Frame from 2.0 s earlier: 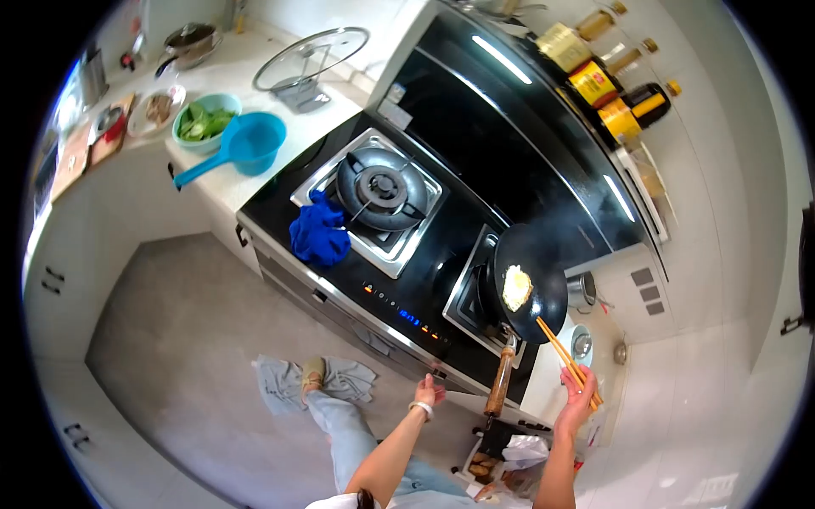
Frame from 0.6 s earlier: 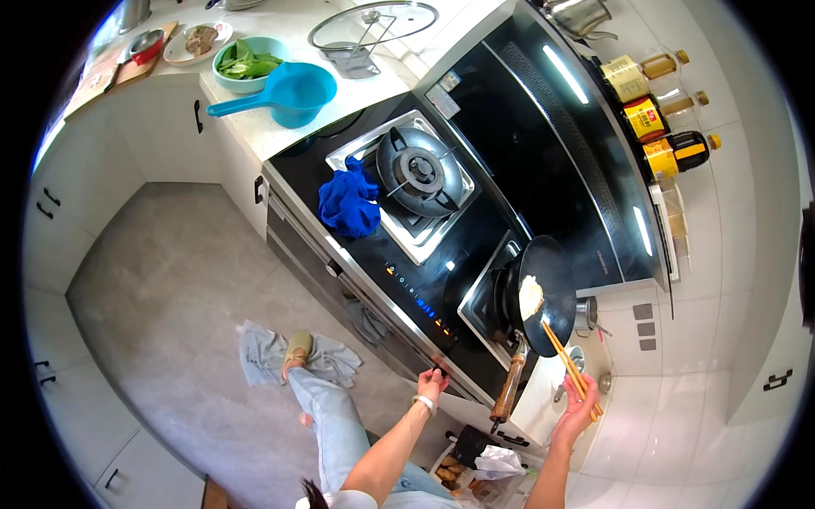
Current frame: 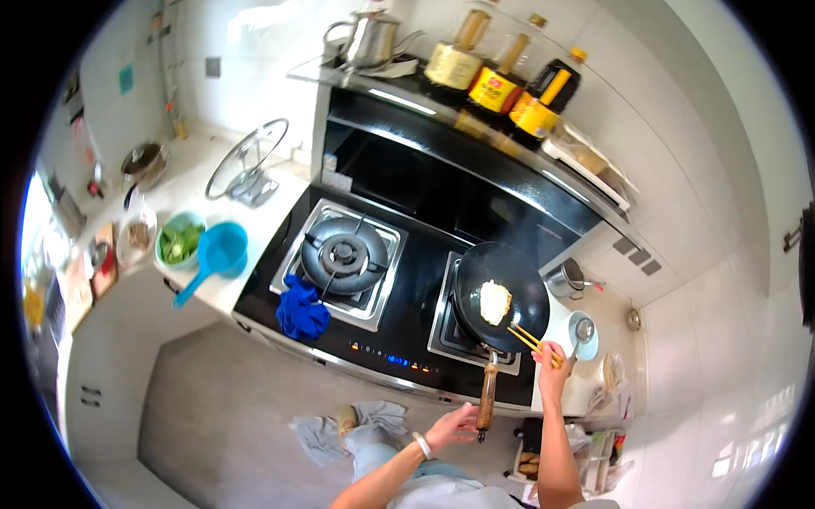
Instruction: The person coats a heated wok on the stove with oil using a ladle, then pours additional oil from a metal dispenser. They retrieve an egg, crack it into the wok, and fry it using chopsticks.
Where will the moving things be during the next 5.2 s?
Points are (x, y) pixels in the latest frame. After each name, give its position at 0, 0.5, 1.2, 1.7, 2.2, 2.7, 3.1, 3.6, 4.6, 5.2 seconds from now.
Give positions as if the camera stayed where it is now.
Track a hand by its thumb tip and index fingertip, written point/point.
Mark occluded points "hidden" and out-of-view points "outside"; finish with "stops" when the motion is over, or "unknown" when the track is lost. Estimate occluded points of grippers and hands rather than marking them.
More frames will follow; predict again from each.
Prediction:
pair of wooden chopsticks: (535, 345) (522, 332) (521, 328) (529, 342) (536, 347) (524, 329) (530, 331) (532, 329) (528, 331) (533, 339)
fried egg: (494, 303) (497, 301) (502, 294) (513, 294) (513, 294) (512, 296) (515, 300) (516, 300) (517, 299) (523, 301)
left hand: (470, 407)/(479, 413) (484, 423)/(483, 420) stops
right hand: (548, 345)/(543, 342) (528, 334)/(527, 331) (531, 332)/(527, 329) (542, 347)/(533, 344) (549, 356)/(541, 354) (534, 334)/(528, 332) (539, 334)/(533, 331) (541, 333)/(535, 331) (537, 336)/(531, 334) (546, 340)/(537, 337)

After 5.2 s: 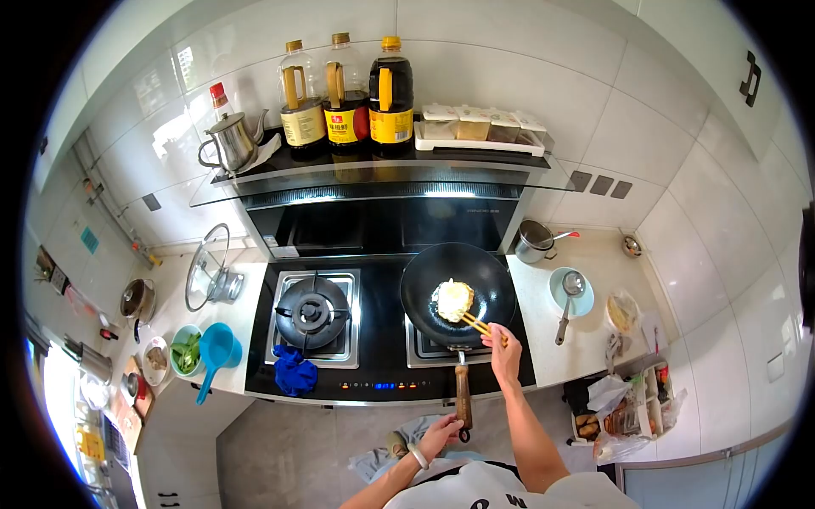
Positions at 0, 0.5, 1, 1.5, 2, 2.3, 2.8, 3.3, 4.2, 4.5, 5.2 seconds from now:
pair of wooden chopsticks: (484, 330) (495, 299) (496, 295) (463, 318) (460, 342) (476, 318) (501, 299) (472, 319) (474, 306) (472, 303) (470, 318)
fried egg: (455, 300) (453, 300) (452, 298) (436, 301) (440, 314) (441, 312) (462, 296) (451, 299) stops
right hand: (496, 327)/(490, 325) (511, 298)/(509, 297) (513, 294)/(508, 294) (482, 320)/(475, 318) (471, 345)/(468, 342) (491, 319)/(485, 318) (510, 302)/(507, 298) (482, 322)/(478, 318) (484, 311)/(482, 304) (482, 309)/(481, 302) (481, 322)/(480, 314)

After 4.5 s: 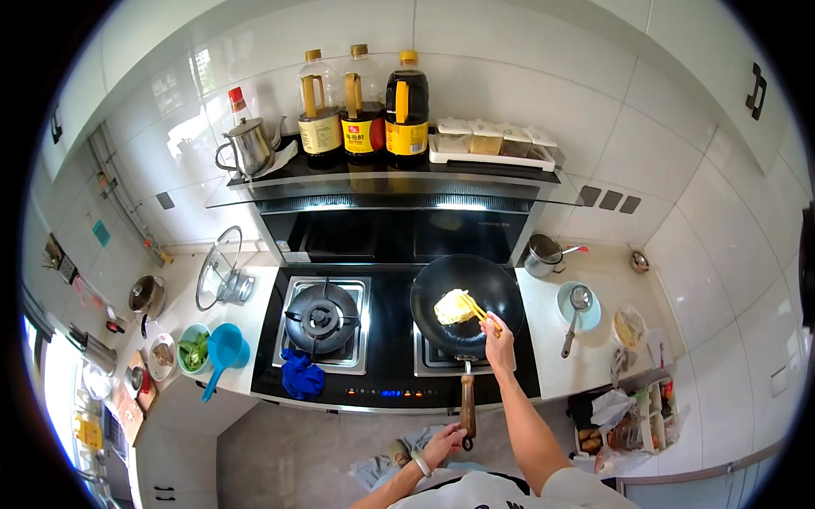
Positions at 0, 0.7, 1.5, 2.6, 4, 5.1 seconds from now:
pair of wooden chopsticks: (480, 314) (477, 329) (483, 326) (497, 308) (473, 325) (512, 357)
right hand: (490, 320)/(489, 314) (488, 333)/(488, 325) (495, 331)/(493, 325) (513, 306)/(508, 304) (484, 330)/(483, 324) (531, 362)/(526, 358)

